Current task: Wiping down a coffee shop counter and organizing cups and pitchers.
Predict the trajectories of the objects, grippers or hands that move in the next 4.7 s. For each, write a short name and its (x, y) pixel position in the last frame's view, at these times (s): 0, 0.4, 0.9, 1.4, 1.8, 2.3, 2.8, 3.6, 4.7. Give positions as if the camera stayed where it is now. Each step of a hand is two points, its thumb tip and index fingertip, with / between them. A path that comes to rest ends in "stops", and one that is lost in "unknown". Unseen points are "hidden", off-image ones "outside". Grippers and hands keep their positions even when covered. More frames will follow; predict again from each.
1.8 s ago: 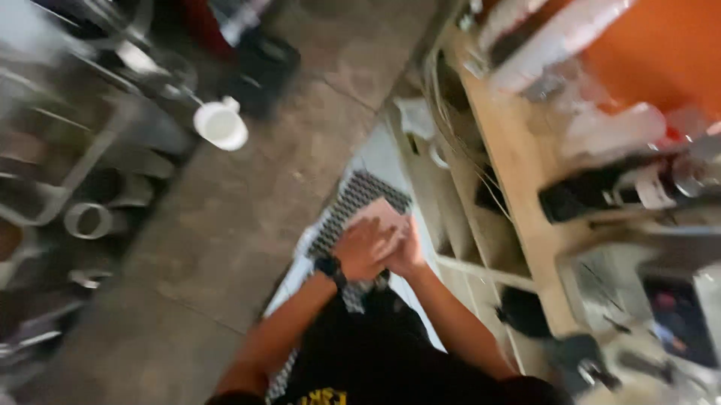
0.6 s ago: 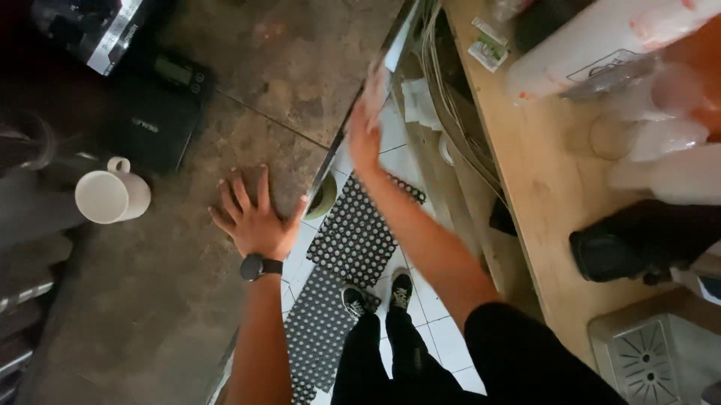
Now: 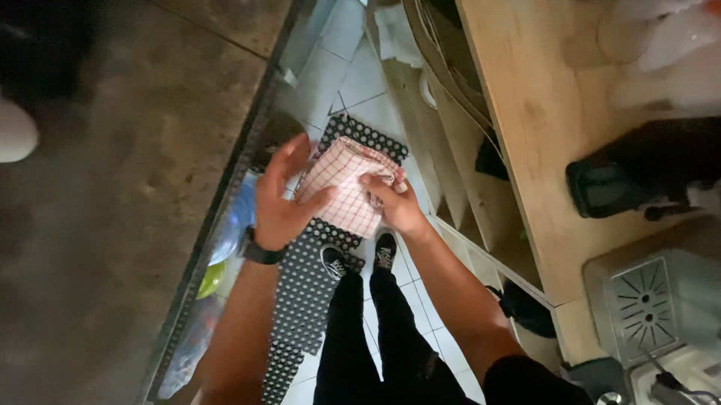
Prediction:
red and white checkered cloth: (347, 186) (321, 169) (323, 139) (295, 33) (279, 84) (240, 86) (273, 3) (240, 114) (236, 143)
left hand: (339, 196)/(313, 149) (326, 184)/(315, 174) (312, 145)/(312, 130) (312, 82)/(309, 58) (292, 76)/(310, 69) (279, 96)/(229, 55) (309, 37)/outside (291, 117)/(224, 103) (279, 146)/(221, 127)
right hand: (361, 180)/(364, 181) (451, 162)/(484, 139) (498, 167)/(506, 152) (493, 165)/(515, 134) (493, 167)/(512, 136) (491, 167)/(508, 137) (485, 180)/(499, 163) (466, 183)/(510, 156) (459, 193)/(503, 176)

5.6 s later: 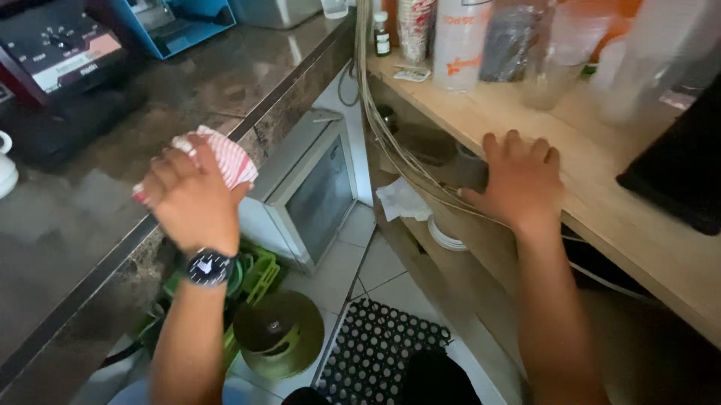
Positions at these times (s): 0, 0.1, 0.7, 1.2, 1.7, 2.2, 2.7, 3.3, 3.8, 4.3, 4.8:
red and white checkered cloth: (205, 164) (202, 170) (279, 75) (186, 168) (257, 87) (198, 156) (284, 90) (300, 90) (213, 166) (260, 112) (124, 243)
left hand: (248, 185)/(195, 133) (245, 192)/(185, 139) (294, 74)/(273, 53) (237, 181)/(162, 140) (274, 95)/(251, 66) (250, 172)/(183, 126) (307, 113)/(297, 69) (313, 107)/(319, 80) (230, 187)/(231, 130) (282, 137)/(264, 85) (191, 243)/(130, 192)

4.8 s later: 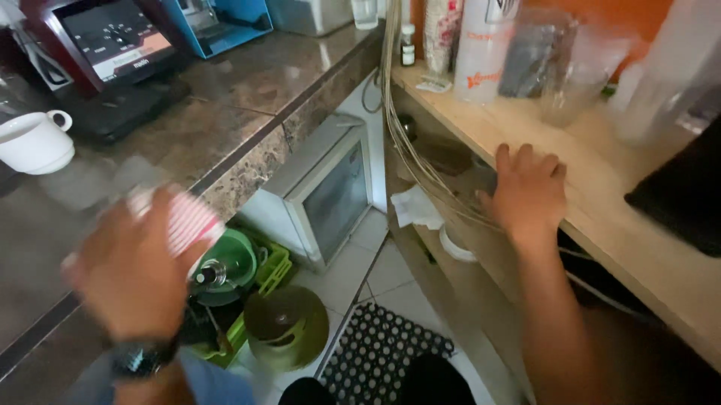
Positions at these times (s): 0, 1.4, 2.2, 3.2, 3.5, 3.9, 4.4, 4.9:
red and white checkered cloth: (158, 228) (174, 193) (260, 130) (272, 143) (254, 159) (201, 201) (279, 137) (165, 241)
left hand: (214, 233)/(166, 185) (236, 203)/(161, 154) (295, 147)/(257, 103) (303, 142)/(265, 116) (294, 171)/(250, 131) (260, 195)/(192, 168) (307, 147)/(285, 111) (202, 227)/(166, 201)
right hand: (485, 192)/(512, 148) (508, 175)/(515, 147) (506, 184)/(522, 142) (499, 200)/(516, 156) (501, 204)/(521, 159) (489, 207)/(510, 163) (491, 212)/(515, 162) (493, 207)/(517, 160)

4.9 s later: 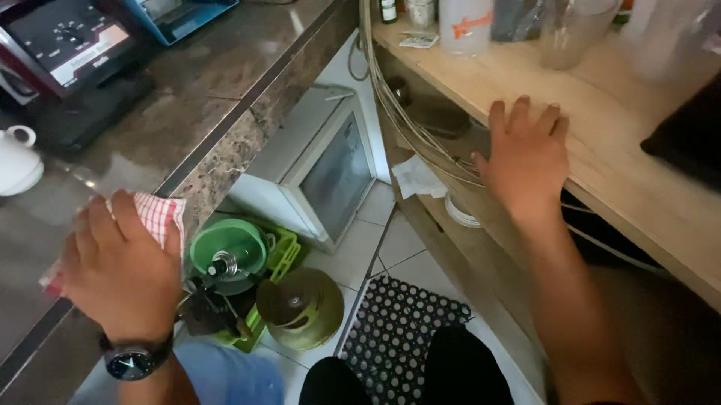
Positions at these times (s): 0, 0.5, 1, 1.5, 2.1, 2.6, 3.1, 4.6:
red and white checkered cloth: (126, 234) (221, 114) (143, 214) (215, 109) (229, 103) (173, 180) (237, 89) (239, 102)
left hand: (167, 213)/(117, 191) (254, 115)/(225, 75) (198, 205)/(145, 161) (259, 118)/(218, 76) (267, 124)/(228, 64) (231, 191)/(160, 140) (255, 90)/(230, 54) (270, 122)/(227, 83)
right hand: (480, 155)/(506, 102) (483, 154)/(507, 101) (484, 150)/(504, 102) (489, 146)/(510, 98) (487, 150)/(520, 96) (481, 151)/(516, 95) (486, 140)/(513, 92) (484, 157)/(526, 106)

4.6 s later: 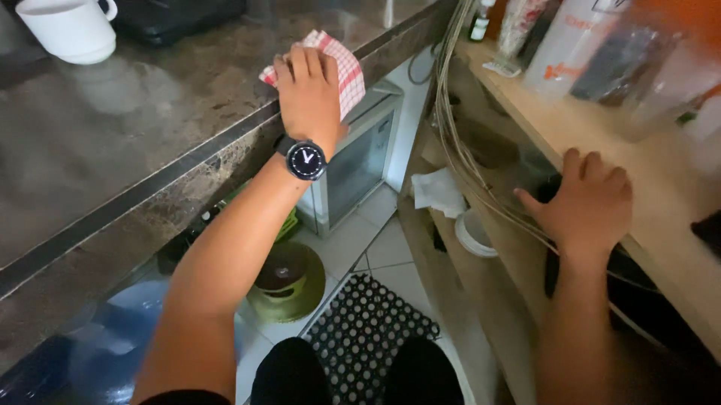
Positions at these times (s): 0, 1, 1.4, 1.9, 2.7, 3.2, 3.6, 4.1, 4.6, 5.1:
red and white checkered cloth: (319, 73) (301, 52) (288, 95) (340, 53) (279, 78) (296, 87) (226, 127) (326, 70) (212, 150) (316, 61)
left hand: (338, 100)/(316, 52) (331, 87)/(311, 41) (302, 127)/(308, 73) (361, 68)/(361, 30) (328, 94)/(296, 60) (341, 120)/(322, 55) (291, 132)/(232, 89) (339, 85)/(344, 48) (255, 160)/(225, 112) (353, 83)/(328, 41)
right hand: (525, 191)/(581, 153) (511, 186)/(578, 144) (524, 194)/(584, 154) (526, 193)/(578, 153) (532, 192)/(583, 155) (542, 196)/(590, 157) (538, 196)/(585, 160) (542, 198)/(590, 159) (537, 201)/(580, 166) (539, 193)/(580, 161)

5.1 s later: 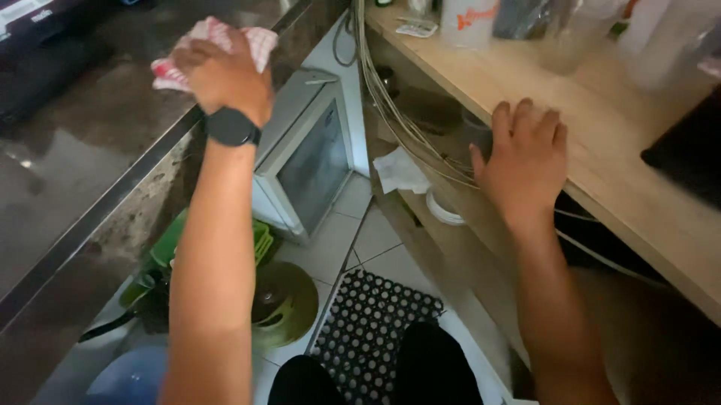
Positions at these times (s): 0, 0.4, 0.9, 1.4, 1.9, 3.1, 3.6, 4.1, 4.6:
red and white checkered cloth: (216, 54) (202, 83) (242, 53) (213, 86) (219, 76) (147, 109) (158, 111) (177, 86) (173, 93)
left hand: (266, 69)/(223, 28) (277, 102)/(223, 59) (284, 74)/(249, 18) (252, 114)/(230, 53) (261, 88)/(223, 42) (220, 120)/(144, 70) (225, 135)/(168, 74) (204, 65)/(180, 42) (227, 119)/(181, 53)
right hand: (479, 146)/(509, 104) (479, 154)/(521, 101) (473, 155)/(518, 105) (475, 153)/(517, 104) (481, 149)/(517, 104) (494, 132)/(522, 99) (495, 131)/(527, 92) (488, 135)/(521, 93) (501, 132)/(543, 87)

